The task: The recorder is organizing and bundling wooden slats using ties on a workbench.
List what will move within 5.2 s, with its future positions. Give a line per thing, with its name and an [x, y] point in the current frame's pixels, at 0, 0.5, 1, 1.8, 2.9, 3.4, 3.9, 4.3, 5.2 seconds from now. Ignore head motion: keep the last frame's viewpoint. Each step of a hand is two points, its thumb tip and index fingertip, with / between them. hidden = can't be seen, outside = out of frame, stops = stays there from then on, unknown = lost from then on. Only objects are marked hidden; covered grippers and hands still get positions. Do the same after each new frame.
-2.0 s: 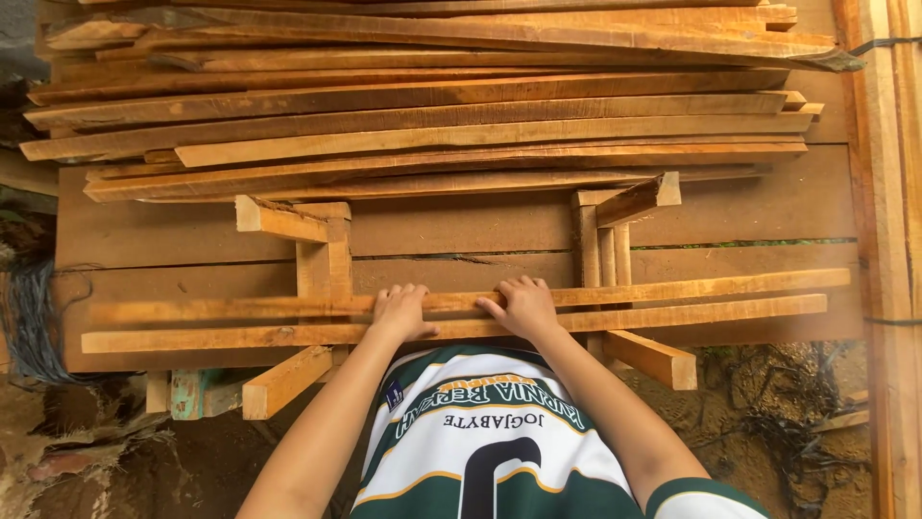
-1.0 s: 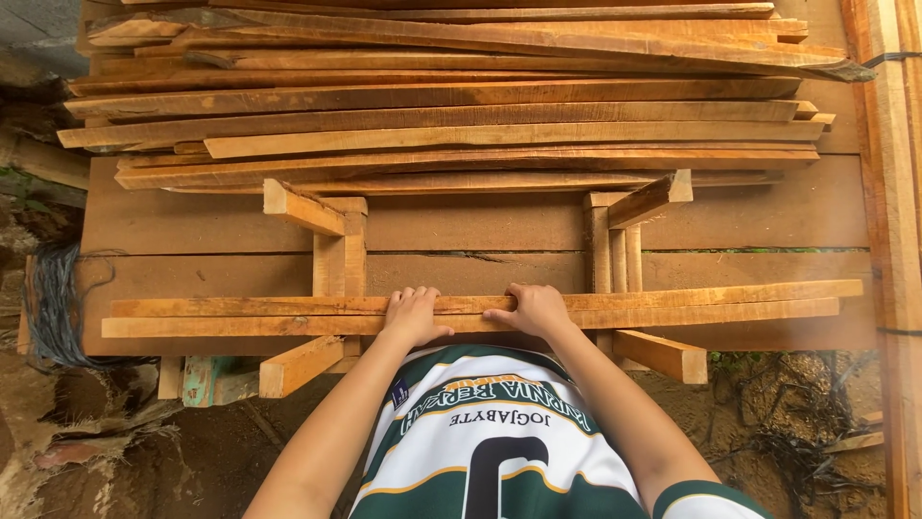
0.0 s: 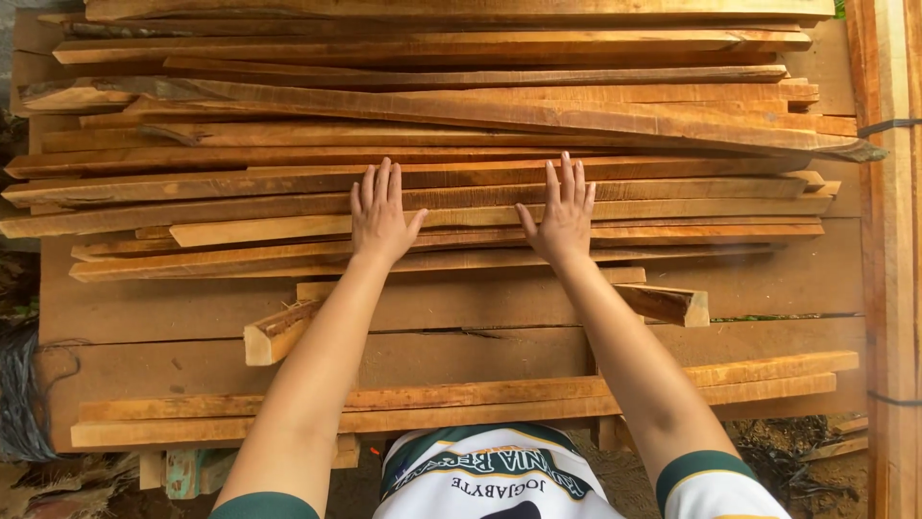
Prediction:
long golden wooden slat: [473, 394] [473, 394] [473, 394] [473, 394] [481, 386] [491, 392] stops
pale wooden slat: [461, 415] [461, 415] [461, 415] [461, 415] [471, 404] [485, 403] [487, 333] [478, 345] [482, 349]
reddish-brown wooden slat: [415, 176] [440, 187] [475, 251] [478, 328] [489, 366] [489, 366] [489, 366] [490, 364] [497, 367]
left hand: [424, 211]/[396, 167] [413, 210]/[403, 181] [478, 268]/[455, 219] [448, 340]/[441, 316] [420, 403]/[437, 376] [433, 419]/[443, 389] [445, 347]/[448, 322] [463, 383]/[446, 336] [429, 394]/[441, 368]
right hand: [520, 202]/[551, 164] [538, 202]/[553, 178] [566, 290]/[572, 244] [505, 343]/[508, 316] [520, 408]/[509, 385] [535, 422]/[532, 395] [521, 350]/[522, 325] [519, 354]/[521, 334] [526, 396]/[523, 379]

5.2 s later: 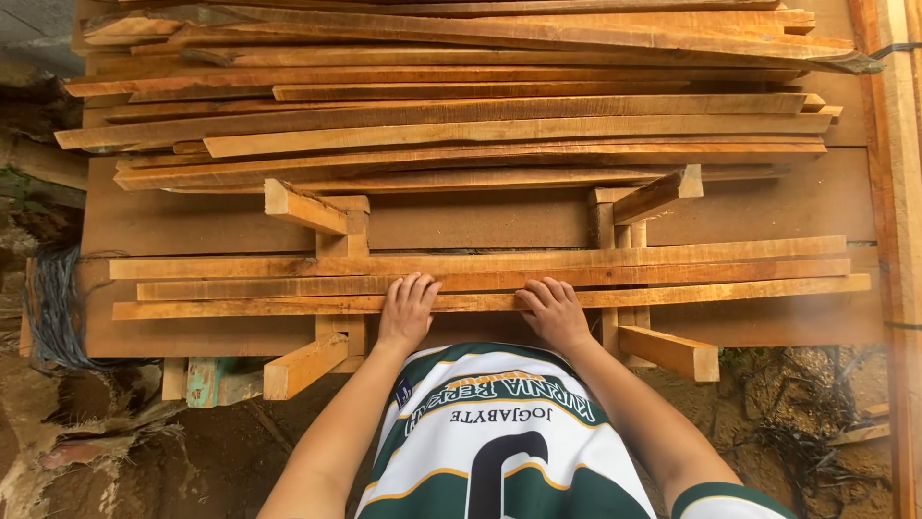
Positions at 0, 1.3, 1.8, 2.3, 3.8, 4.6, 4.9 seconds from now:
left hand: [427, 313]/[438, 282] [432, 318]/[434, 298] [449, 328]/[437, 266] [450, 328]/[440, 265] [439, 327]/[438, 266] [425, 314]/[447, 272] [425, 309]/[448, 271]
right hand: [522, 312]/[518, 290] [489, 273]/[500, 244] [479, 285]/[495, 270] [477, 293]/[497, 273] [475, 316]/[485, 266] [508, 325]/[488, 287] [509, 322]/[489, 274]

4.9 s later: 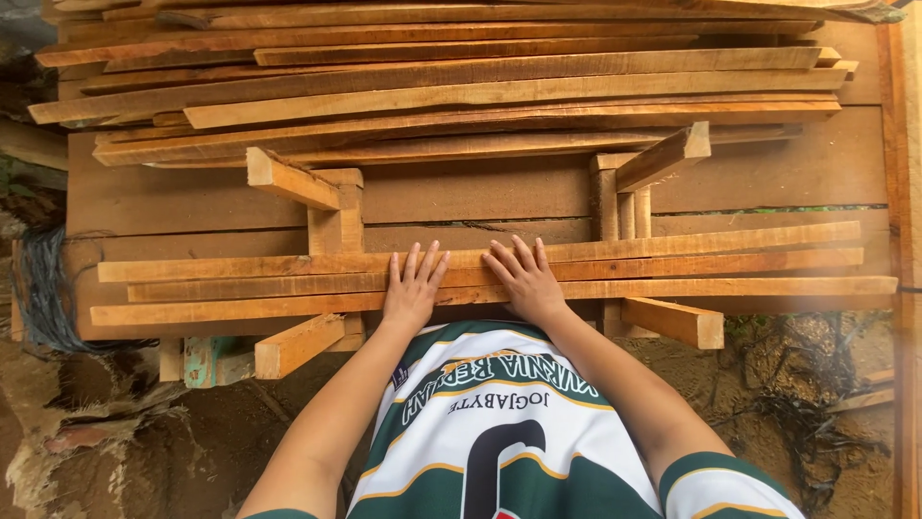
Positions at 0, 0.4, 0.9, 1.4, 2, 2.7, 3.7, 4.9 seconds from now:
long golden wooden slat: [490, 294] [488, 283] [489, 288] [484, 256] [489, 245] [487, 259] stops
pale wooden slat: [478, 258] [474, 246] [471, 255] [471, 255] [473, 267] [473, 279] [478, 279] [476, 271]
reddish-brown wooden slat: [494, 275] [490, 264] [486, 271] [486, 271] [489, 282] [488, 296] stops
left hand: [423, 293]/[446, 254] [421, 285]/[443, 241] [436, 309]/[442, 248] [440, 269]/[446, 250] [465, 289]/[438, 238] [439, 314]/[437, 244] [436, 314]/[439, 245] [428, 291]/[453, 264]
right hand: [509, 304]/[487, 256] [502, 294]/[485, 242] [506, 296]/[494, 266] [507, 259]/[500, 244] [479, 260]/[497, 237] [474, 269]/[501, 260] [464, 273]/[498, 259] [506, 281]/[478, 254]

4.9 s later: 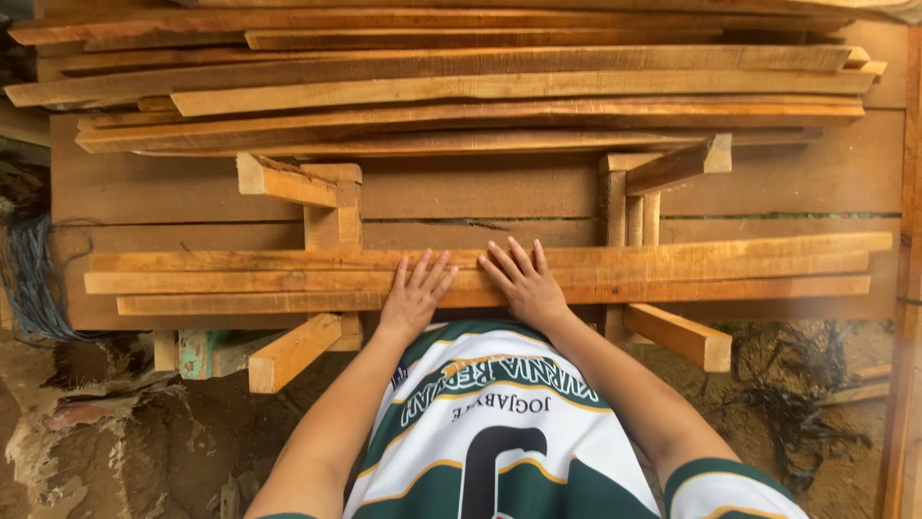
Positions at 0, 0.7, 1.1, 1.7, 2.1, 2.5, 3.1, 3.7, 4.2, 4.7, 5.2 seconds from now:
long golden wooden slat: [490, 258] [496, 238] [496, 238] [500, 237] [497, 266] [495, 261] [481, 264] [487, 262] [490, 265] [498, 259] [480, 264]
pale wooden slat: [478, 277] [485, 257] [485, 257] [487, 256] [484, 286] [482, 281] [470, 283] [475, 282] [480, 285] stops
left hand: [428, 292]/[455, 267] [440, 299]/[445, 280] [440, 302]/[442, 279] [462, 263]/[437, 225] [459, 311]/[438, 253] [439, 314]/[439, 246] [438, 313]/[435, 252] [437, 315]/[435, 248] [439, 316]/[434, 248] [440, 310]/[438, 250] [432, 311]/[440, 254]
right hand: [509, 287]/[481, 259] [515, 291]/[513, 279] [517, 301]/[512, 275] [510, 246]/[530, 221] [504, 282]/[527, 262] [499, 319]/[508, 249] [495, 319]/[500, 252] [474, 277]/[508, 264] [477, 272]/[509, 269] [484, 274]/[515, 262] [460, 274]/[490, 266]

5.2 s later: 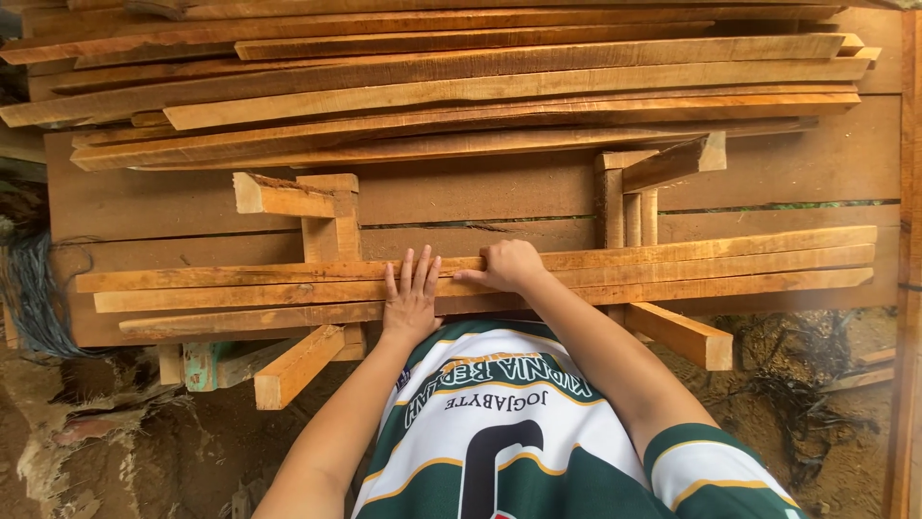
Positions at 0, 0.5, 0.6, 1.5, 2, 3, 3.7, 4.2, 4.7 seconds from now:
long golden wooden slat: [478, 265] [474, 262] [479, 265] [468, 269] [467, 267] [459, 255] stops
pale wooden slat: [484, 285] [482, 283] [487, 285] [475, 289] [473, 285] [465, 275] stops
reddish-brown wooden slat: [496, 303] [493, 300] [497, 302] [484, 306] [484, 303] [476, 292] stops
tapered wooden slat with bark tips: hidden hidden hidden hidden hidden outside outside outside [482, 176]
left hand: [433, 313]/[438, 257] [460, 315]/[462, 248] [461, 316]/[464, 250] [444, 323]/[442, 257] [445, 320]/[442, 253] [468, 281]/[440, 268] outside [401, 29]/outside [452, 206]/[433, 186]
right hand: [459, 277]/[488, 266] [524, 315]/[521, 247] [525, 316]/[521, 248] [479, 287]/[508, 266] [471, 274]/[509, 268] [479, 248]/[496, 253] [515, 5]/outside [553, 22]/outside [515, 188]/[552, 173]

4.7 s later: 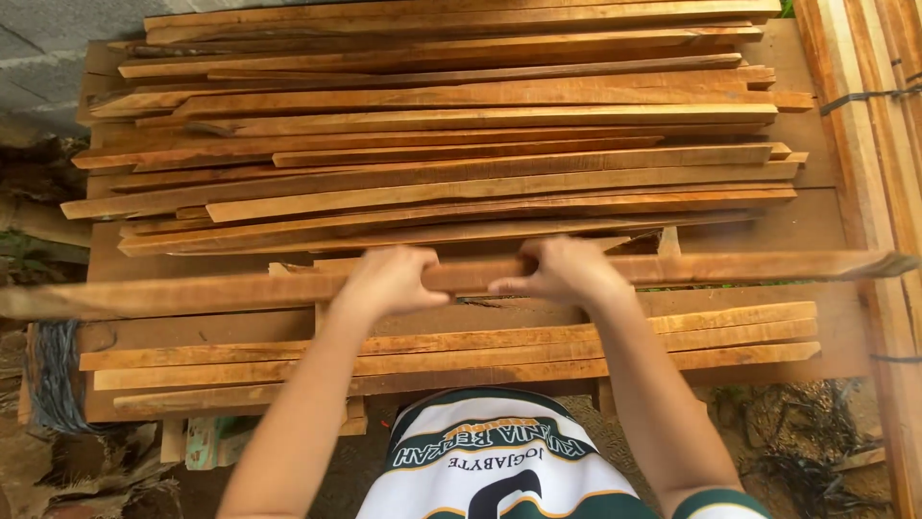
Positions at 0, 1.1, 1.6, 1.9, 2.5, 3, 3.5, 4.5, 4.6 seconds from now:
long golden wooden slat: [452, 340] [452, 340] [452, 340] [452, 340] [452, 340] [452, 340] [452, 340] [452, 303] [451, 299]
pale wooden slat: [458, 359] [458, 359] [458, 359] [458, 359] [458, 359] [458, 359] [458, 359] [459, 320] [456, 317]
reddish-brown wooden slat: [468, 375] [468, 375] [468, 375] [468, 375] [468, 375] [468, 375] [468, 375] [467, 336] [464, 333]
tapered wooden slat with bark tips: [468, 277] [464, 299] [462, 311] [463, 312] [463, 314] [463, 313] [466, 311] [464, 286] [462, 282]
left hand: [442, 300]/[427, 281] [447, 312]/[435, 295] [449, 321]/[435, 301] [444, 329]/[433, 301] [419, 382]/[434, 333] [413, 364]/[437, 333] [413, 365]/[437, 330] [439, 353]/[447, 296] [446, 354]/[447, 291]
right hand: [494, 289]/[526, 273] [497, 307]/[513, 292] [492, 322]/[500, 296] [490, 319]/[503, 303] [489, 321]/[503, 302] [489, 319]/[503, 302] [489, 319]/[504, 301] [496, 351]/[477, 286] [471, 345]/[480, 279]

